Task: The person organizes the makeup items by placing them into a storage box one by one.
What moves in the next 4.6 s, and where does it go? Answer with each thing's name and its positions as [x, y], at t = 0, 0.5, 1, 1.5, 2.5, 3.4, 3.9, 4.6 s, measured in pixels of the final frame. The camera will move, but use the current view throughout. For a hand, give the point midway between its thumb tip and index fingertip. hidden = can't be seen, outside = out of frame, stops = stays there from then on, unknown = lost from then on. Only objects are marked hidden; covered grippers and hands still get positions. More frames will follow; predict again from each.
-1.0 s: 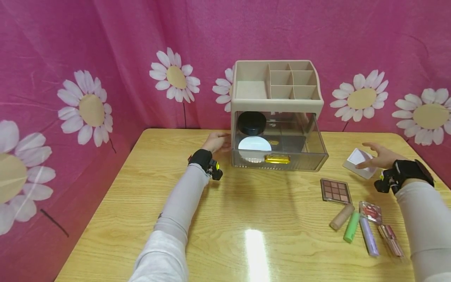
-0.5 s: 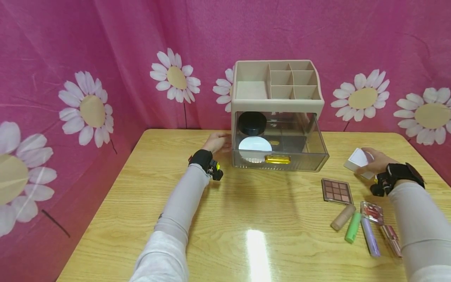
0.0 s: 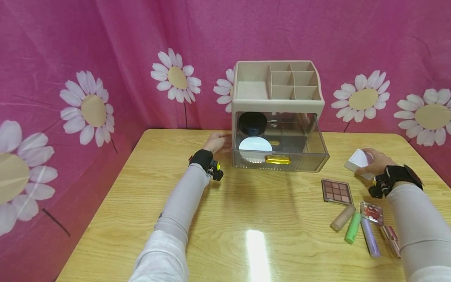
white square box: [360, 163] [361, 147] [357, 120] [335, 109] [291, 133] [286, 138] stops
right hand: [356, 161] [356, 145] [351, 120] [330, 112] [286, 135] stops

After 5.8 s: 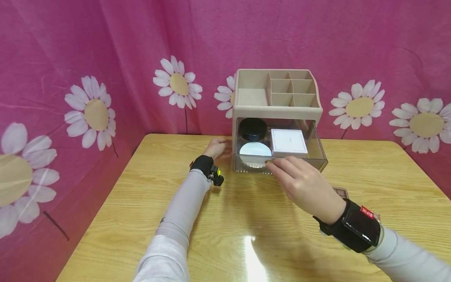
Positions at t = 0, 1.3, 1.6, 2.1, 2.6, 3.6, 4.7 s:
clear drawer with gold handle: [278, 157] [278, 142] [277, 135] [276, 130] stops
right hand: [271, 167] [275, 149] [274, 140] [273, 132] [272, 129] [270, 136] [270, 149]

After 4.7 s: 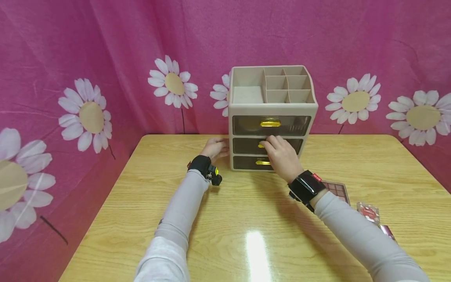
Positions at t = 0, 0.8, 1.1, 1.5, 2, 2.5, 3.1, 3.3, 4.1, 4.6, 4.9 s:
clear drawer with gold handle: [268, 146] [268, 152] [268, 157] [270, 164] [270, 169] stops
right hand: [267, 146] [267, 153] [268, 161] [267, 169] [267, 178] [268, 181] [289, 172] [314, 155] [321, 186] [322, 192] [322, 191]

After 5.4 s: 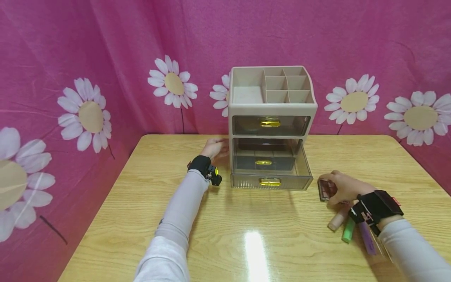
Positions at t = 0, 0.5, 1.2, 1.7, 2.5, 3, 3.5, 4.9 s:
nine-pan eyeshadow palette: [332, 191] [336, 170] [309, 150] [273, 154] [253, 158] [249, 160] stops
right hand: [322, 188] [327, 166] [299, 149] [266, 154] [249, 160] [246, 161] [244, 163] [274, 152]

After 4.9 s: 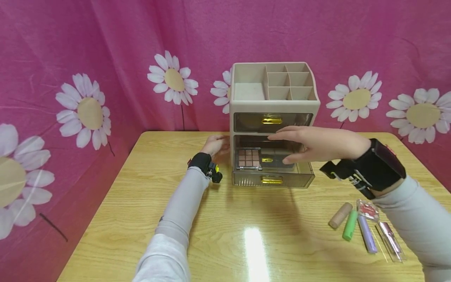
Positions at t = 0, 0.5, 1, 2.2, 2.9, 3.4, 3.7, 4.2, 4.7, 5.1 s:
small clear compact with red blush: [368, 210] [368, 210] [368, 210] [368, 207] [368, 203] [360, 173] [345, 156] [307, 145] [286, 152] [280, 157]
right hand: [276, 150] [330, 159] [353, 179] [355, 206] [355, 204] [347, 173] [333, 157] [299, 149] [282, 155] [278, 158]

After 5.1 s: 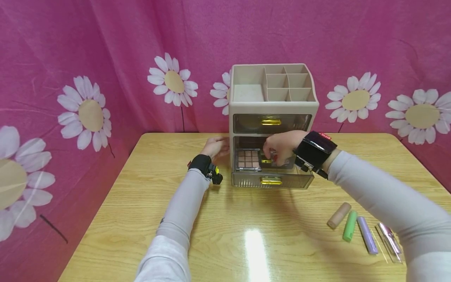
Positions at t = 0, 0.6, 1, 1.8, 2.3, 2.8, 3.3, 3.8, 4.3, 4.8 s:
clear drawer with gold handle: [271, 170] [271, 170] [271, 170] [271, 170] [271, 170] [271, 170] [272, 170] [270, 163] [269, 151] [268, 145]
right hand: [277, 159] [275, 162] [275, 164] [260, 157] [266, 178] [268, 181] [269, 180] [268, 171] [267, 154] [267, 145]

